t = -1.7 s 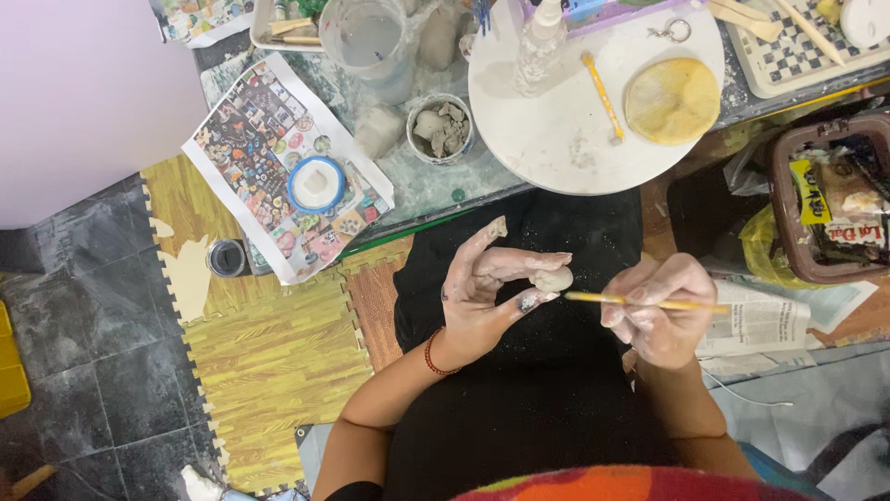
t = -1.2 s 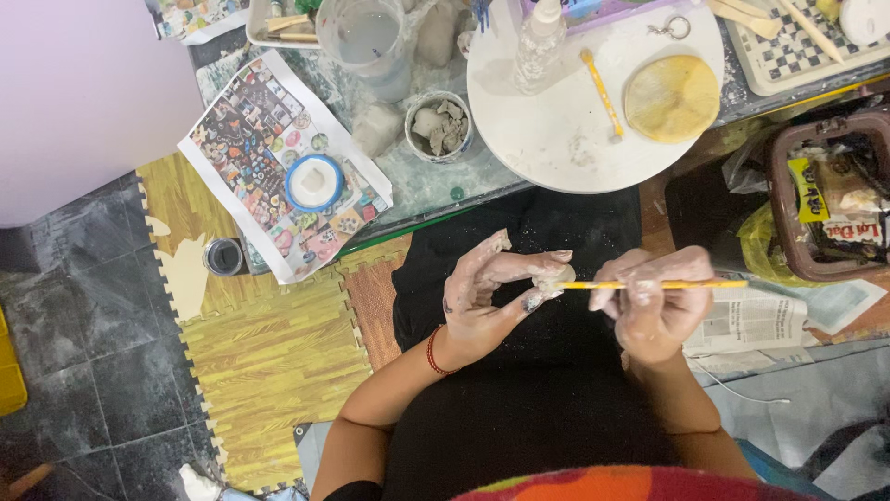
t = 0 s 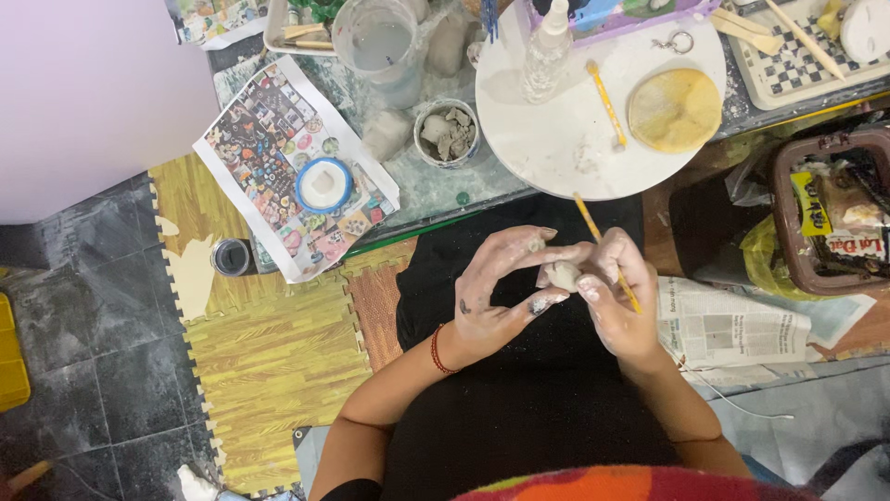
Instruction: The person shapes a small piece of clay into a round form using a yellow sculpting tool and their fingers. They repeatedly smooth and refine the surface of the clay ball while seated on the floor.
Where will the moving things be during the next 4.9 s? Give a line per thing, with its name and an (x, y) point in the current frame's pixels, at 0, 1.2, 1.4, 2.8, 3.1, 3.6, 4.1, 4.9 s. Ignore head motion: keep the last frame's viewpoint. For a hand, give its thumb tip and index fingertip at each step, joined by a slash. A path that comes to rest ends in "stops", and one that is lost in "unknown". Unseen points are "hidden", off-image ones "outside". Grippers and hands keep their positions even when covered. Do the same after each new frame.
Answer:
small grey clay ball: (562, 276) (558, 270) (556, 265) (565, 268) (548, 271) (510, 264) (497, 264) (493, 260)
thin yellow sculpting tool: (608, 253) (600, 257) (604, 256) (617, 231) (611, 234) (547, 238) (518, 237) (513, 199)
left hand: (565, 300)/(536, 233) (555, 286)/(511, 244) (554, 285)/(509, 236) (544, 282)/(529, 208) (532, 284)/(533, 207) (492, 273)/(492, 205) (483, 276)/(486, 217) (471, 267)/(476, 217)
right hand: (582, 279)/(597, 276) (555, 287)/(594, 280) (554, 284)/(595, 277) (578, 272)/(609, 262) (546, 288)/(602, 260) (508, 278)/(556, 262) (492, 278)/(534, 267) (496, 216)/(526, 224)

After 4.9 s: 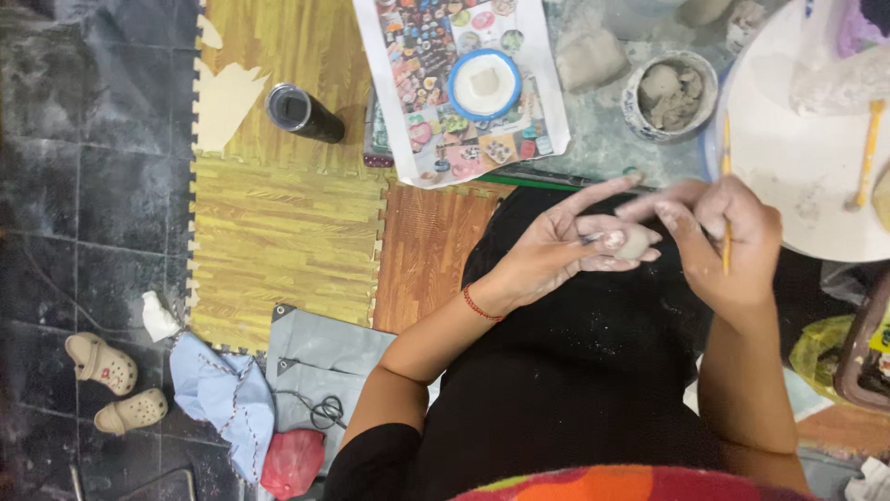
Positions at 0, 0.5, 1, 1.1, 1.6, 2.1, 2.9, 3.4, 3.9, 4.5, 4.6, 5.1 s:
small grey clay ball: (631, 244) (621, 219) (662, 204) (676, 211) (712, 213) (655, 189) (612, 185) (622, 195) (629, 216) (707, 201) (711, 200) (693, 236)
thin yellow sculpting tool: (726, 195) (776, 210) (754, 161) (751, 141) (751, 141) (751, 141) (637, 234) (600, 264) (629, 267) (823, 171) (813, 159) (813, 159)
left hand: (609, 242)/(627, 186) (602, 211)/(628, 158) (649, 205)/(645, 131) (663, 210)/(666, 142) (696, 215)/(694, 157) (639, 188)/(638, 146) (604, 186)/(611, 142) (615, 194)/(625, 155) (622, 221)/(642, 191) (697, 199)/(723, 160) (702, 197)/(724, 159) (687, 228)/(725, 191)
right hand: (670, 199)/(708, 225) (752, 219)/(763, 206) (742, 200)/(768, 173) (732, 204)/(753, 192) (724, 225)/(747, 204) (759, 169)/(766, 168) (626, 239)/(629, 225) (601, 255)/(620, 249) (627, 283)/(633, 299) (828, 206)/(842, 171) (844, 197)/(880, 156) (733, 222)/(756, 157)

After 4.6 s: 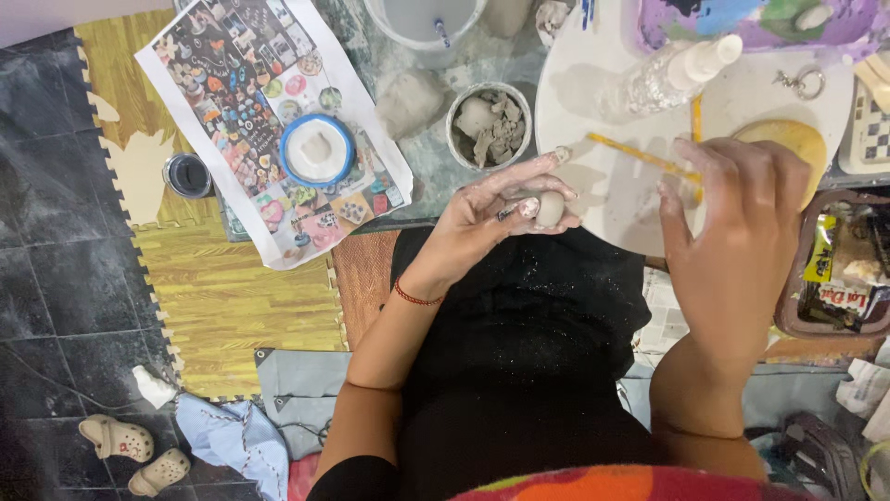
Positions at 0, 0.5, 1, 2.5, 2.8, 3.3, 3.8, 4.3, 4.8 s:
small grey clay ball: (548, 209) (523, 260) (530, 260) (498, 180) (499, 181) (492, 180) (494, 183) (487, 179) (442, 166)
left hand: (535, 210)/(557, 160) (511, 256)/(550, 204) (515, 268)/(545, 202) (487, 185)/(496, 141) (489, 185)/(492, 141) (480, 181)/(486, 140) (485, 187)/(488, 145) (478, 182)/(477, 140) (429, 170)/(424, 129)
right hand: (668, 189)/(685, 148) (560, 237)/(555, 178) (557, 204)/(559, 182) (625, 181)/(658, 173) (632, 179)/(648, 169) (630, 173)/(642, 149) (640, 172)/(650, 156) (606, 198)/(622, 174) (587, 208)/(598, 194)

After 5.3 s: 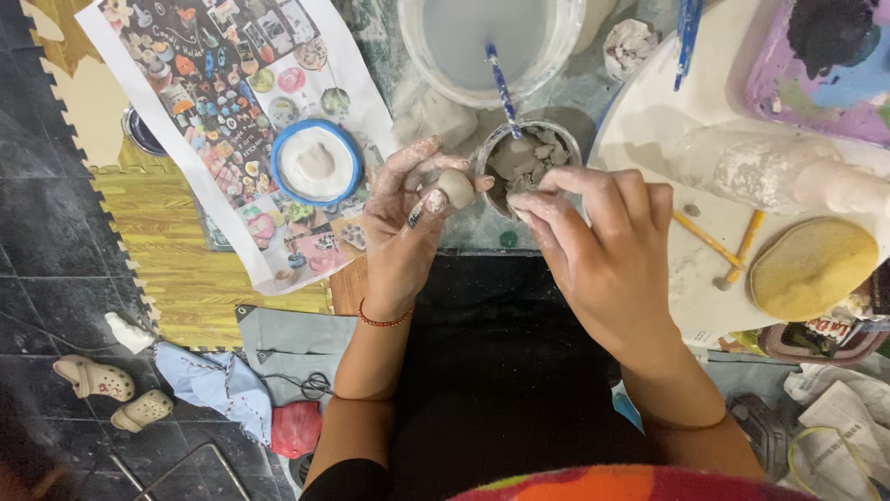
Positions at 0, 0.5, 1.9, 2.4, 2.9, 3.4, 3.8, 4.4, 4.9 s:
small grey clay ball: (453, 188) (467, 185) (479, 207) (474, 212) (476, 213) (434, 179) (418, 165) (564, 259) (686, 275)
left hand: (444, 196)/(436, 144) (457, 191)/(449, 142) (471, 214)/(463, 165) (464, 226)/(447, 146) (463, 221)/(448, 167) (426, 202)/(395, 147) (408, 186)/(378, 144) (558, 273)/(542, 217) (670, 298)/(689, 251)
right hand: (523, 217)/(522, 195) (532, 198)/(533, 182) (473, 199)/(501, 197) (494, 197)/(523, 208) (497, 216)/(518, 214) (423, 218)/(453, 163) (407, 198)/(423, 155) (646, 308)/(663, 285) (805, 263)/(827, 263)

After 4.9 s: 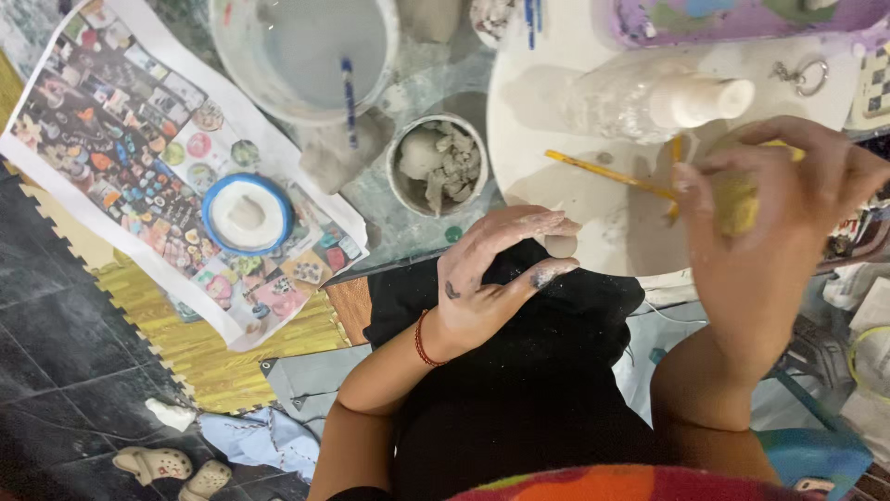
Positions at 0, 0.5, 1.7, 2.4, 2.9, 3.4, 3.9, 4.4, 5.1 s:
small grey clay ball: (560, 244) (585, 235) (559, 242) (555, 284) (396, 298) (421, 271) (584, 266) (570, 250) (569, 252)
yellow flat-tipped sculpting tool: (676, 174) (660, 134) (765, 291) (720, 336) (402, 256) (305, 144) (691, 280) (650, 277) (628, 283)
left hand: (560, 269)/(547, 221) (579, 256)/(584, 216) (557, 268)/(557, 203) (558, 300)/(558, 269) (399, 311)/(379, 293) (420, 285)/(407, 270) (564, 277)/(589, 258) (565, 265)/(575, 238) (568, 263)/(576, 238)
right hand: (699, 193)/(718, 187) (675, 181)/(704, 178) (747, 274)/(767, 248) (698, 321)/(725, 316) (387, 263)/(422, 252) (319, 163)/(335, 147) (706, 275)/(709, 276) (645, 265)/(661, 268) (619, 280)/(639, 289)

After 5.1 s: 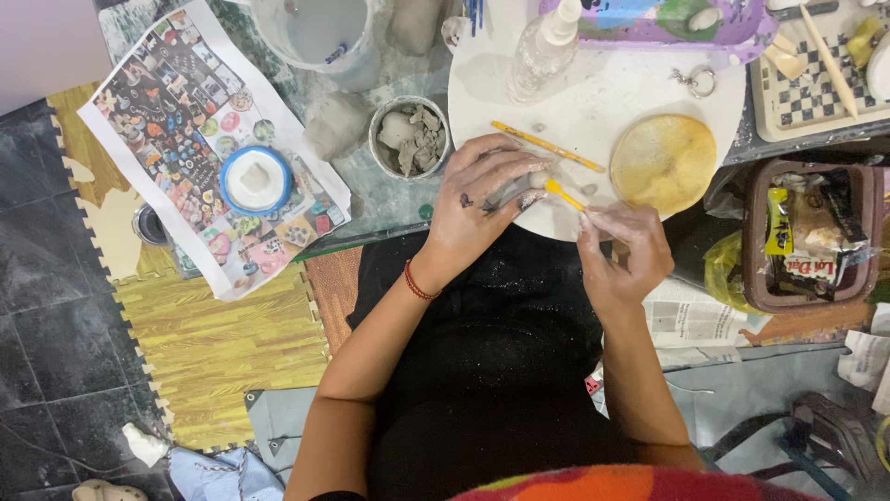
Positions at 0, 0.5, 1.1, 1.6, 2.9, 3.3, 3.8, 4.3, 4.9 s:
yellow flat-tipped sculpting tool: (587, 212) (601, 210) (587, 213) (594, 218) (591, 203) (581, 195) (592, 200) (599, 203) (583, 207)
left hand: (539, 195)/(542, 162) (528, 195)/(537, 162) (539, 195)/(529, 170) (535, 188)/(523, 165) (537, 193)/(541, 159) (535, 188)/(541, 153) (534, 196)/(538, 161) stops
right hand: (582, 215)/(596, 217) (596, 207)/(610, 207) (582, 217)/(593, 212) (591, 219)/(603, 217) (589, 208)/(599, 203) (580, 203)/(588, 196) (589, 204)/(596, 197) (597, 207)/(605, 201) (580, 212)/(591, 205)

